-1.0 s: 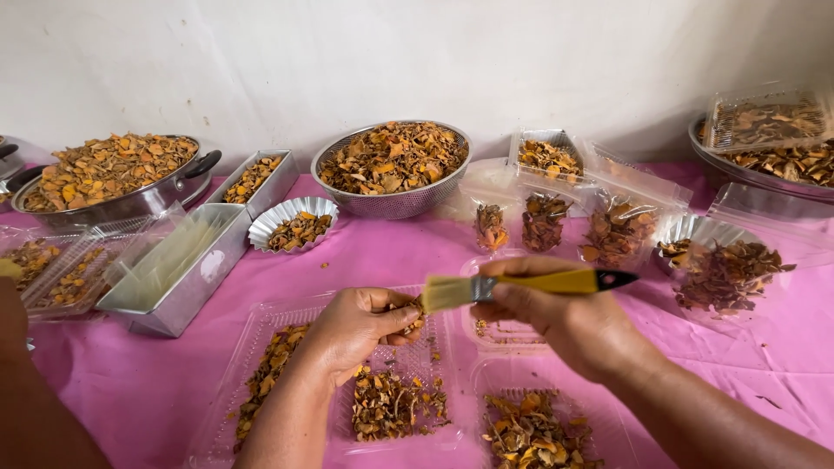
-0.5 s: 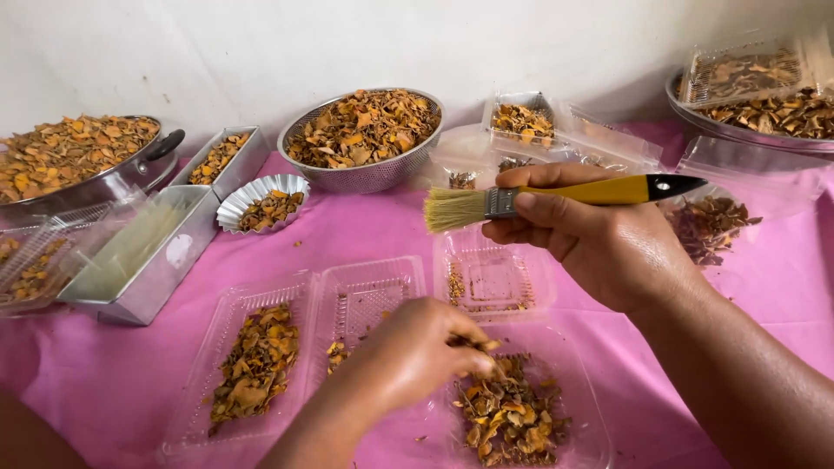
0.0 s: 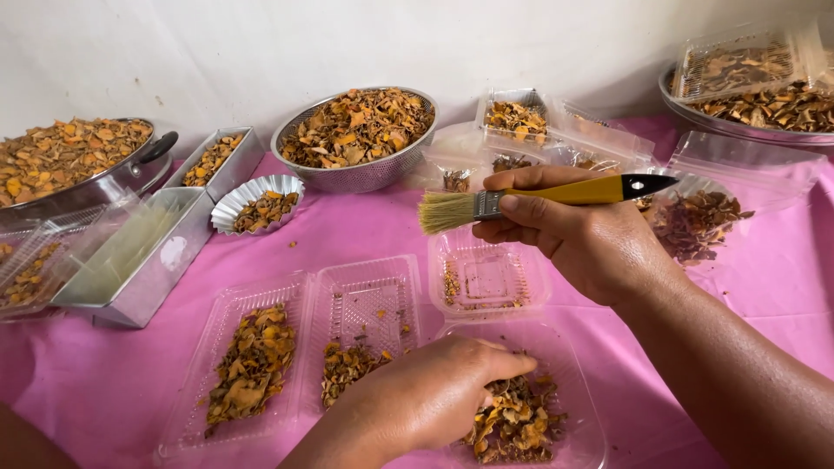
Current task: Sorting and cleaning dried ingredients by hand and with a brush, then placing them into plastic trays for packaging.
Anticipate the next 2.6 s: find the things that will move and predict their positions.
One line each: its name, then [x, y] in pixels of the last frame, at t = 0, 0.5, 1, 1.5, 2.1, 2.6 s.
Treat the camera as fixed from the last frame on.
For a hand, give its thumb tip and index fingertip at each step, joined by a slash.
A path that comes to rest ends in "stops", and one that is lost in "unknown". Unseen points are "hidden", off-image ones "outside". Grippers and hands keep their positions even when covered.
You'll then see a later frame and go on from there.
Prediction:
yellow-handled paintbrush: [550, 198] [543, 205] [491, 268] stops
left hand: [464, 389]/[536, 368] [503, 363]/[498, 374] [359, 403]/[392, 347] [359, 381]/[384, 350] [369, 365]/[370, 372] [331, 393]/[380, 376]
right hand: [507, 200]/[493, 189] [502, 211]/[489, 200] [446, 285]/[434, 264] stops

